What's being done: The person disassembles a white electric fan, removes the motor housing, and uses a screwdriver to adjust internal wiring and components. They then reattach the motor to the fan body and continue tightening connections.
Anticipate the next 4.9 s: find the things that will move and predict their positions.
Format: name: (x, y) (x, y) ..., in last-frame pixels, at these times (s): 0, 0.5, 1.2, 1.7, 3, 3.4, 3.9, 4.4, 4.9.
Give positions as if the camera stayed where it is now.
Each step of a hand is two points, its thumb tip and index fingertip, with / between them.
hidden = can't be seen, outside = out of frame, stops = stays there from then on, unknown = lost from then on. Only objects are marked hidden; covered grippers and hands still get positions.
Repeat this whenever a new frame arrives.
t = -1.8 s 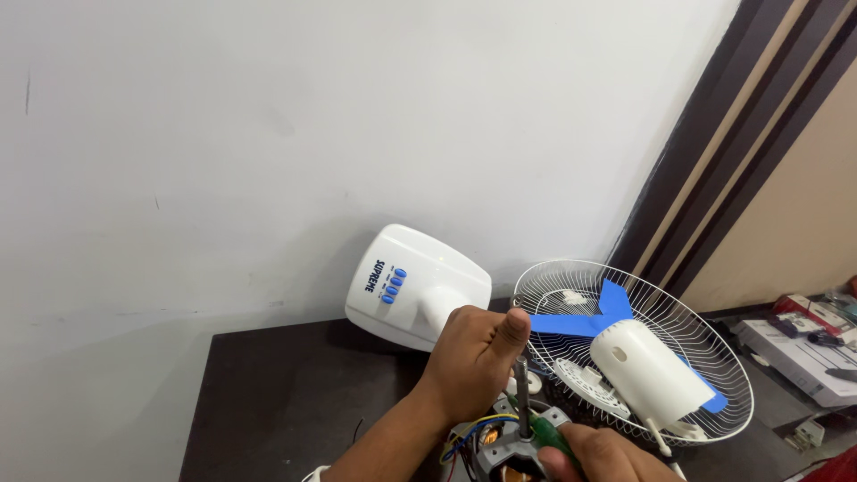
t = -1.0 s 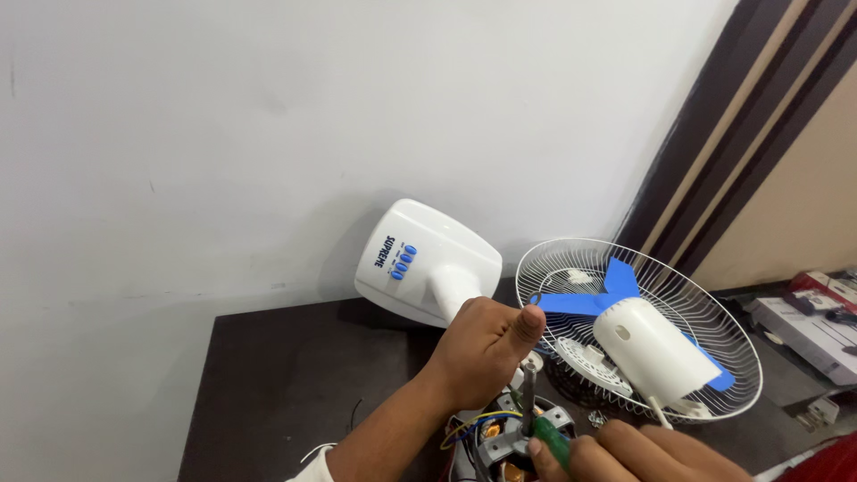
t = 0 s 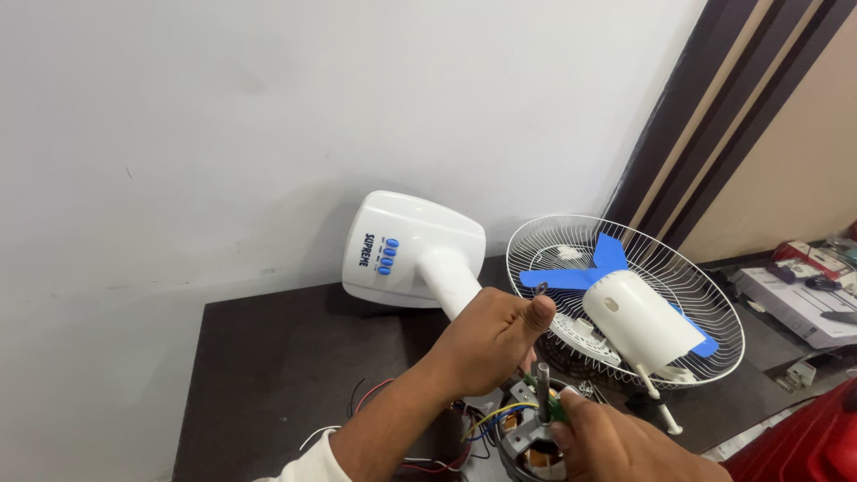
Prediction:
white fan stand with attached motor: (450, 278) (461, 282) (462, 285) (458, 288) (453, 293) (452, 296) (449, 302) (414, 284) (315, 275)
green-handled screwdriver: (556, 407) (556, 409) (555, 428) (540, 427) (527, 434) (562, 397) (529, 400) (520, 373) (460, 327)
left hand: (550, 298)/(522, 359) (577, 345)/(529, 376) (566, 371)/(531, 380) (519, 379)/(522, 367) (472, 411)/(484, 393) (464, 384)/(456, 353) (444, 325)/(460, 313) (430, 335)/(429, 297) (355, 299)/(366, 280)
right hand: (559, 418)/(578, 394) (568, 440)/(567, 411) (555, 438)/(561, 422) (547, 444)/(554, 431) (535, 445)/(540, 434) (563, 434)/(556, 406) outside/(524, 401) (503, 459)/(518, 378) (462, 373)/(463, 335)

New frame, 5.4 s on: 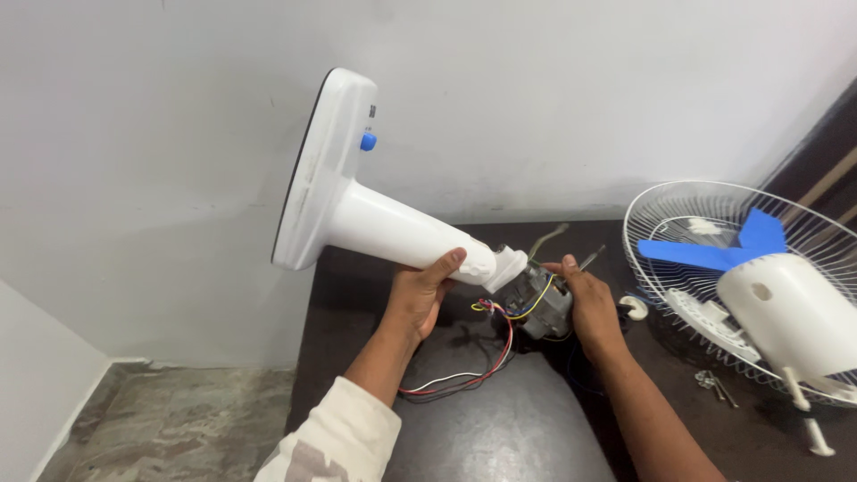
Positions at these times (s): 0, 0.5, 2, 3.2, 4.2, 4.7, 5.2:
white fan stand with attached motor: (395, 232) (389, 230) (394, 217) (394, 226) (402, 244) (396, 242) (381, 244)
green-handled screwdriver: (556, 272) (574, 270) (566, 322) stops
left hand: (460, 255)/(453, 238) (453, 254)/(453, 239) (453, 242)/(455, 233) (463, 246)/(459, 235) (457, 257)/(464, 239) (450, 251)/(453, 232) (432, 242)/(448, 235)
right hand: (569, 262)/(545, 272) (585, 266)/(572, 264) (463, 249)/(487, 272) (464, 250)/(478, 267) (476, 251)/(454, 282) (497, 268)/(490, 248) (450, 265)/(484, 259)

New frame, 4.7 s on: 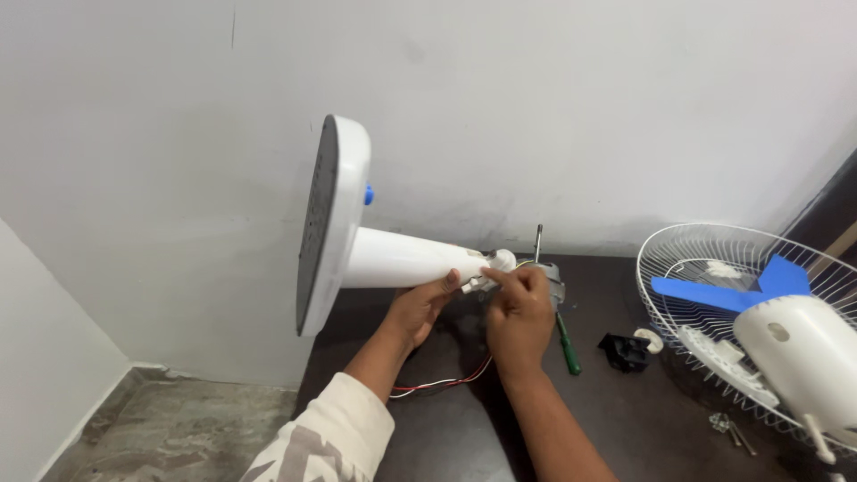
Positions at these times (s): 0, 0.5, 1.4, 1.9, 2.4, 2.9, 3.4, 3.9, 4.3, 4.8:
white fan stand with attached motor: (402, 260) (388, 260) stops
white wing knob bolt: (475, 284) (463, 280) (465, 282) (463, 282) (456, 285) (453, 283) (457, 278) stops
left hand: (453, 271)/(457, 255) (436, 262)/(452, 257) (448, 263)/(461, 255) (445, 268)/(462, 261) (439, 265)/(459, 263) stops
right hand: (497, 291)/(490, 271) (451, 285)/(484, 282) (466, 287)/(488, 281) (448, 301)/(456, 302) (465, 303)/(464, 308) (471, 306)/(465, 282) (461, 306)/(458, 302) (458, 304)/(494, 266) (449, 314)/(465, 276) (459, 296)/(480, 287)

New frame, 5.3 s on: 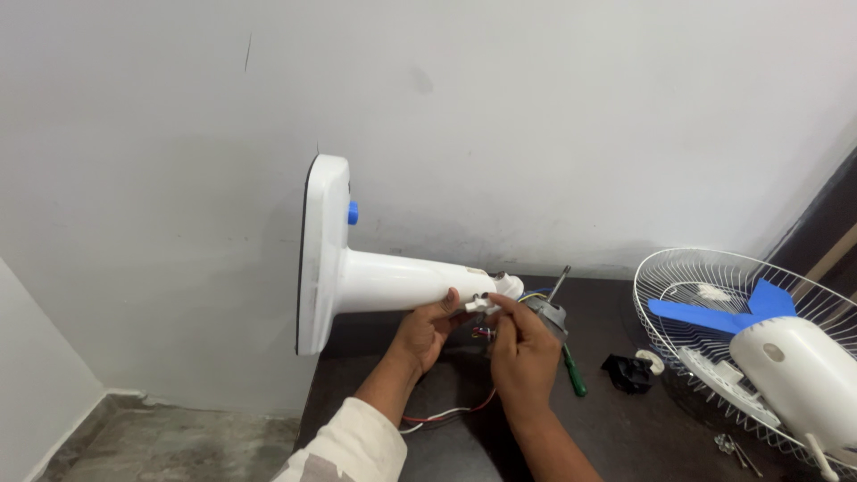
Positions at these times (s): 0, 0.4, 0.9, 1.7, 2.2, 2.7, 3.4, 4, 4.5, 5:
white fan stand with attached motor: (399, 284) (405, 283) (393, 276) (400, 277) (390, 277) (384, 279) stops
green-handled screwdriver: (573, 371) (573, 371) (573, 371) (573, 371) (561, 364) (548, 305) (506, 287) (505, 284) (500, 288) (496, 288)
white wing knob bolt: (481, 307) (487, 306) (497, 308) (658, 405) (654, 398) stops
left hand: (454, 288)/(467, 277) (463, 293)/(477, 281) (443, 283)/(462, 275) (449, 282)/(463, 273) (456, 291)/(458, 275) (450, 283)/(450, 271) stops
right hand: (503, 311)/(493, 295) (477, 312)/(493, 302) (497, 309)/(515, 296) (666, 395)/(686, 391) (562, 378)/(578, 361) (530, 284)/(534, 282) (497, 278)/(499, 284) (492, 278)/(501, 279) (482, 284)/(496, 281) (482, 282)/(495, 280)

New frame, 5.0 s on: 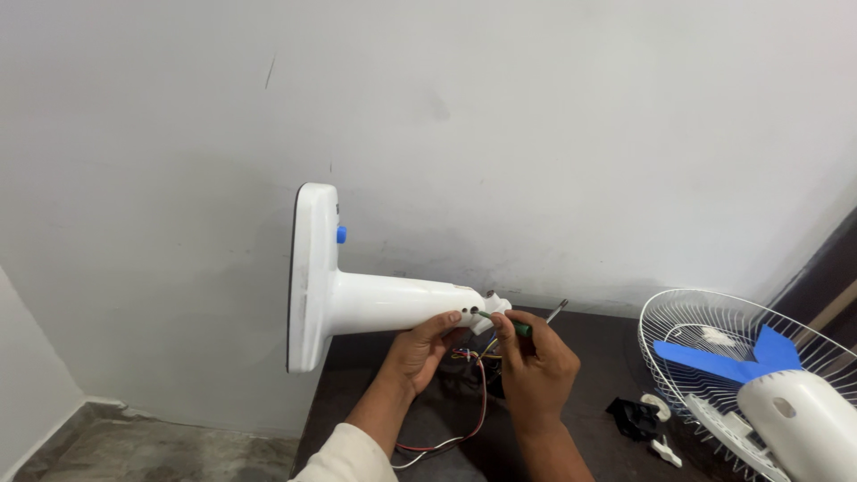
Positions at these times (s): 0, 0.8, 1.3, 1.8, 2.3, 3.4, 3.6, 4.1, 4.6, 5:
white fan stand with attached motor: (388, 304) (385, 301) (383, 299) (389, 296) (389, 287) (401, 285) stops
green-handled screwdriver: (513, 325) (508, 323) (489, 324) (484, 327) (475, 329) (479, 330) (483, 344) (478, 335) stops
right hand: (494, 315)/(508, 313) (492, 311)/(502, 315) (495, 324)/(487, 336) (480, 333)/(487, 337) (475, 336)/(482, 332) (483, 335)/(486, 338) (495, 340)/(479, 356) (480, 346)/(484, 340) (488, 330)/(491, 342) (483, 346)/(488, 346)

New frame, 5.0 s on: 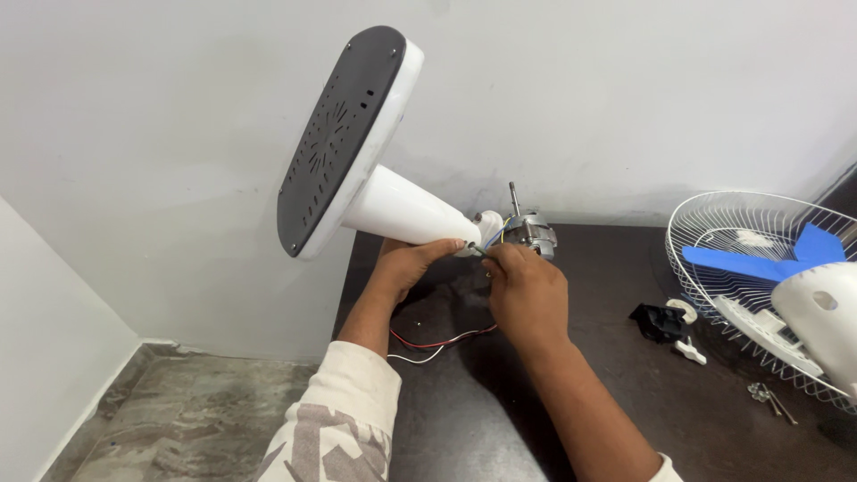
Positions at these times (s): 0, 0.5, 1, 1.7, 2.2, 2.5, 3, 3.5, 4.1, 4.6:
green-handled screwdriver: (483, 253) (482, 255) (494, 253) (493, 258) (499, 260) stops
right hand: (489, 265)/(494, 265) (489, 258)/(502, 255) (516, 244)/(500, 249) (488, 247)/(497, 254) (491, 249)/(495, 270) (486, 263)/(485, 256) (482, 266)/(485, 255) (485, 261)/(492, 254) stops

